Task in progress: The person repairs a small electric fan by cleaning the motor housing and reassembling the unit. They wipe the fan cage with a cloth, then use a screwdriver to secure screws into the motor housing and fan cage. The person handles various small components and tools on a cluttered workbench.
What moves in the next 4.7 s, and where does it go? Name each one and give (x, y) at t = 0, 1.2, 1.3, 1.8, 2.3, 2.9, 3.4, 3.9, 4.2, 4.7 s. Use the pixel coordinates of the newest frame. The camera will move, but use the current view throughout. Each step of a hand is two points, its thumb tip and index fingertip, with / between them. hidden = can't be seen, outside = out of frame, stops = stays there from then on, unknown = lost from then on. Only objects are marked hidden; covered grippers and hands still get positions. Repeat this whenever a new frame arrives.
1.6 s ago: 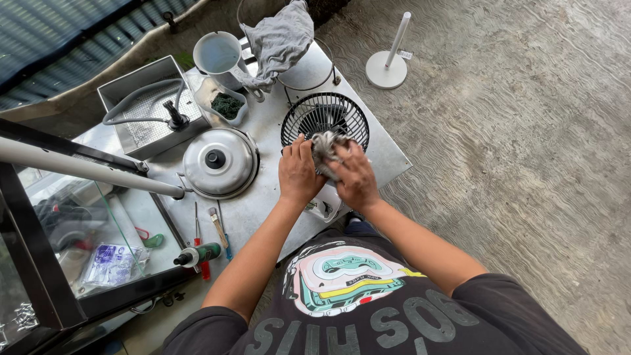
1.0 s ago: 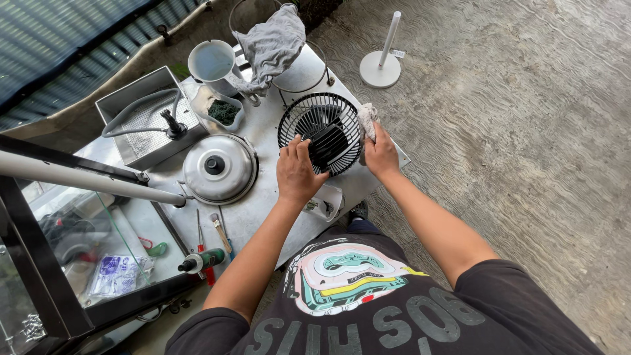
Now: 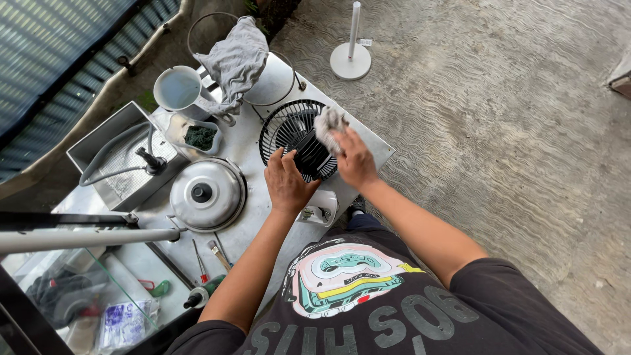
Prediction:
small grey wiping cloth: (330, 127) (322, 133) (314, 143) (328, 114) (320, 136) (320, 111) (304, 137) (321, 104) (331, 95) (298, 84)
left hand: (318, 182)/(293, 151) (317, 183)/(293, 155) (317, 183)/(292, 156) (314, 185)/(290, 156) (312, 187)/(286, 160) (314, 186)/(288, 159) (313, 188)/(286, 161) (312, 186)/(285, 159) (312, 181)/(284, 156) (319, 175)/(274, 157)
right hand: (340, 150)/(333, 129) (328, 157)/(327, 137) (329, 167)/(318, 149) (337, 131)/(337, 116) (332, 161)/(324, 141) (334, 127)/(330, 110) (324, 160)/(309, 142) (332, 116)/(330, 100) (340, 102)/(340, 92) (317, 98)/(306, 84)

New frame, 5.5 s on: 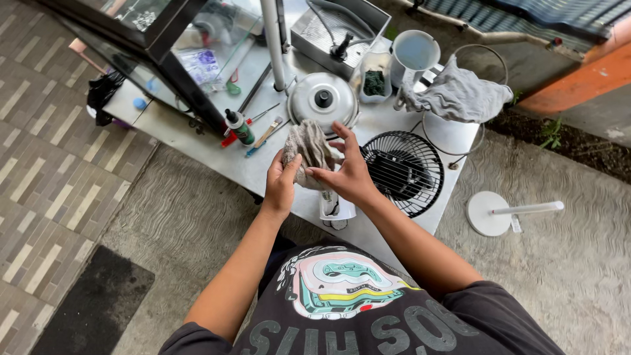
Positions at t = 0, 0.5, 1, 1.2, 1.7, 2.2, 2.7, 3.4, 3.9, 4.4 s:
small grey wiping cloth: (310, 153) (292, 145) (264, 90) stops
white cylindrical motor housing with wires: (336, 206) (336, 206) (336, 206) (336, 206) (336, 206) (336, 206) (336, 206) (336, 206) (336, 197) (338, 189)
left hand: (296, 157)/(303, 147) (263, 148)/(262, 135) (220, 121)/(224, 114) (215, 117)/(219, 114) (223, 121)/(229, 120) (233, 130)/(224, 100) (219, 118)/(216, 114) (261, 155)/(265, 145) (329, 200)/(330, 177) (333, 185)/(334, 168)
right hand: (310, 174)/(336, 124) (285, 146)/(299, 127) (257, 81)/(278, 62) (274, 101)/(281, 99) (264, 136)/(271, 145) (271, 143)/(278, 145) (276, 133)/(281, 142) (318, 159)/(326, 154) (363, 188)/(369, 182) (385, 193)/(388, 183)

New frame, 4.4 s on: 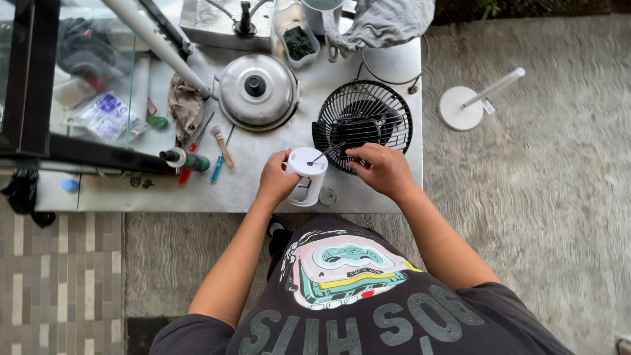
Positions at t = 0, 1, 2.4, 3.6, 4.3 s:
black fan cage with motor: (365, 126) (362, 127) (365, 128) (325, 138) (323, 133)
white cylindrical motor housing with wires: (306, 176) (300, 166) (298, 148) (303, 125) (298, 101)
left hand: (299, 173)/(292, 156) (298, 165)/(284, 143) (293, 161)/(279, 143) (304, 139)/(265, 103) (309, 118)/(261, 77)
right hand: (351, 164)/(349, 154) (336, 161)/(335, 139) (335, 170)/(327, 107) (325, 148)/(350, 116) (324, 148)/(342, 102)

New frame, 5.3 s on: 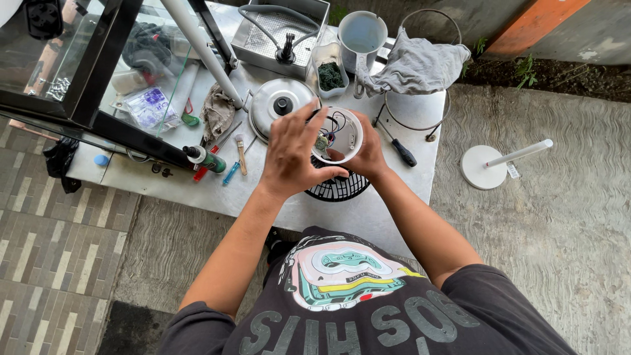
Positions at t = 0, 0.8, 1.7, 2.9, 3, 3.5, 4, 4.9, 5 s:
white cylindrical motor housing with wires: (335, 135) (340, 121) (340, 122) (336, 129) stops
left hand: (346, 176)/(322, 111) (328, 180)/(293, 137) (324, 177)/(298, 135) (265, 162)/(261, 169) (254, 167)/(251, 171) (146, 172)/(143, 173) (17, 117)/(7, 111) (17, 91)/(20, 99) (7, 92)/(5, 97)
right hand: (325, 151)/(342, 112) (334, 147)/(341, 103) (339, 153)/(345, 112) (328, 175)/(346, 188) (309, 179)/(330, 191) (218, 164)/(242, 173) (98, 105)/(85, 95) (80, 105)/(69, 91) (80, 105)/(64, 90)

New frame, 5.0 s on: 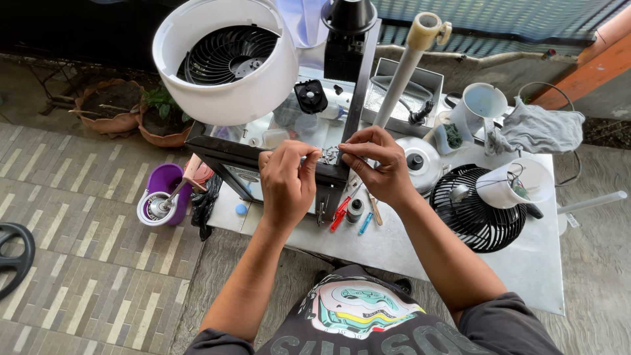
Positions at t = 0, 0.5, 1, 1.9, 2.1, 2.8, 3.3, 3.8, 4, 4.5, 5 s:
white cylindrical motor housing with wires: (515, 183) (515, 183) (515, 183) (515, 183) (515, 183) (515, 183) (515, 183) (515, 183) (515, 183) (515, 183) (509, 169)
black-handled screwdriver: (533, 211) (533, 211) (533, 211) (533, 211) (533, 211) (515, 192) (610, 202) (630, 206) (630, 206) (630, 199) (627, 168)
small metal screw: hidden hidden hidden hidden hidden hidden (584, 217) (578, 213) (582, 212) (557, 203) (548, 168)
left hand: (318, 150)/(313, 154) (346, 179)/(334, 175) (343, 190)/(333, 181) (513, 219)/(521, 212) (568, 232)/(578, 227) (593, 225)/(598, 221) (583, 222)/(582, 218) (577, 216)/(577, 209) (580, 216)/(580, 211) (608, 205)/(597, 187) (546, 203)/(526, 141)
right hand: (344, 159)/(340, 147) (359, 177)/(357, 166) (360, 196)/(358, 188) (546, 212)/(550, 207) (586, 206)/(585, 204) (522, 206)/(529, 199) outside/(630, 191) outside outside outside outside

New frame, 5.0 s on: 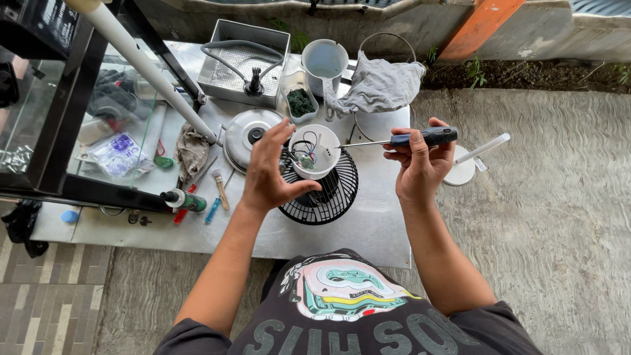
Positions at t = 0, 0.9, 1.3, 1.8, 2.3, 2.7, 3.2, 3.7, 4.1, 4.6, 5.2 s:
black-handled screwdriver: (402, 140) (338, 123) (334, 118) (330, 128) (321, 127) (316, 133) (316, 130) (315, 137) (327, 137) (321, 154) (323, 148)
left hand: (322, 189)/(290, 126) (314, 170)/(301, 109) (315, 169)/(302, 110) (313, 173)/(301, 118) (311, 177)/(302, 121) stops
right hand: (419, 134)/(431, 121) (326, 117)/(342, 99) (316, 116)/(349, 85) (325, 133)/(327, 103) (327, 124)/(323, 95) (316, 128)/(312, 104) (319, 126)/(310, 95) (316, 125)/(314, 103) (311, 133)/(326, 109) (331, 151)/(328, 147) (333, 152)/(338, 138)

